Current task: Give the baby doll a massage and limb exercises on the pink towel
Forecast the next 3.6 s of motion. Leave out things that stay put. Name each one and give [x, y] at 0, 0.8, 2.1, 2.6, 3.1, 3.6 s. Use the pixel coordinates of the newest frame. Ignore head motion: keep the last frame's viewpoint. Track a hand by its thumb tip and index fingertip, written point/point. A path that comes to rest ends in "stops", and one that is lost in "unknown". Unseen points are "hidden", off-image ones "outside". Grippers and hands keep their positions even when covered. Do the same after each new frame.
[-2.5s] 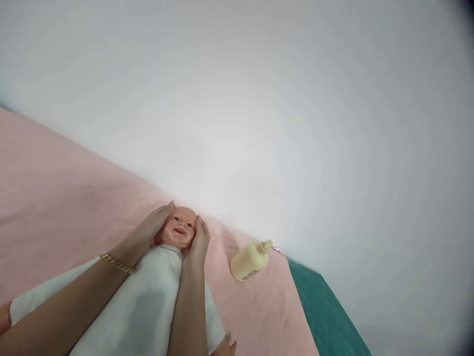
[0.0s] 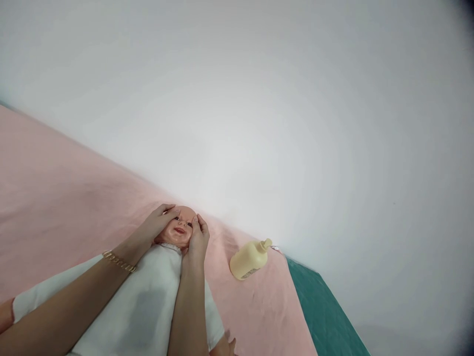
baby doll in white clothes: [151, 296] [151, 295] [150, 295] [153, 295] [151, 293] [155, 287]
left hand: [182, 210]/[177, 208] [183, 205]/[178, 210] [180, 210]/[178, 208] [172, 211]/[170, 213] [176, 234]/[173, 214] [175, 237]/[172, 214]

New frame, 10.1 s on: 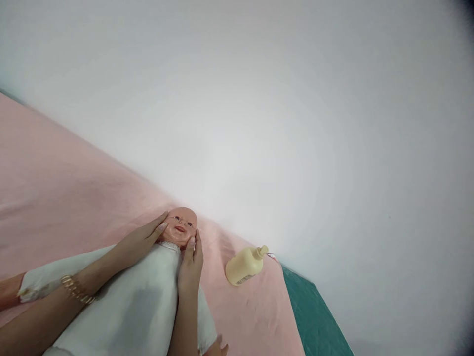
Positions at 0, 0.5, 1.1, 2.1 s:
left hand: [164, 223]/[166, 213] [175, 233]/[172, 214] [170, 228]/[169, 212] [176, 235]/[173, 214]
right hand: [194, 236]/[197, 230] [180, 239]/[197, 229] [187, 238]/[197, 230] [181, 239]/[197, 229]

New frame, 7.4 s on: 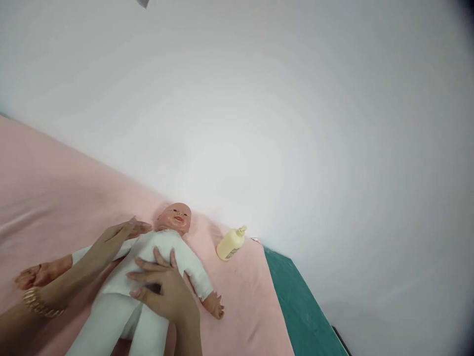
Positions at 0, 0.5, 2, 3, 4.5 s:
left hand: [137, 226]/[150, 232] [153, 249]/[164, 239] [129, 249]/[141, 239] [152, 300]/[172, 273] [140, 246]/[145, 235]
right hand: [128, 290]/[124, 271] [159, 259]/[170, 239] [142, 272]/[145, 250] [161, 294]/[180, 252] [155, 262]/[166, 240]

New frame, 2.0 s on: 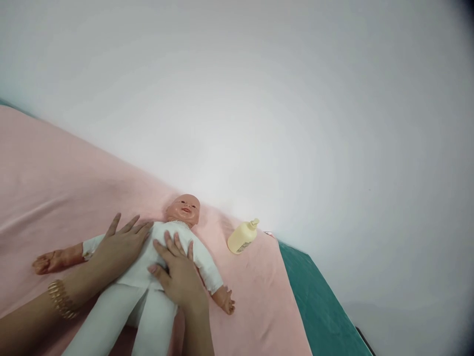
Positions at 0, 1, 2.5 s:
left hand: [140, 238]/[152, 229] [161, 290]/[181, 264] [150, 236]/[155, 225]
right hand: [147, 263]/[152, 240] [169, 285]/[189, 243] [162, 253]/[174, 231]

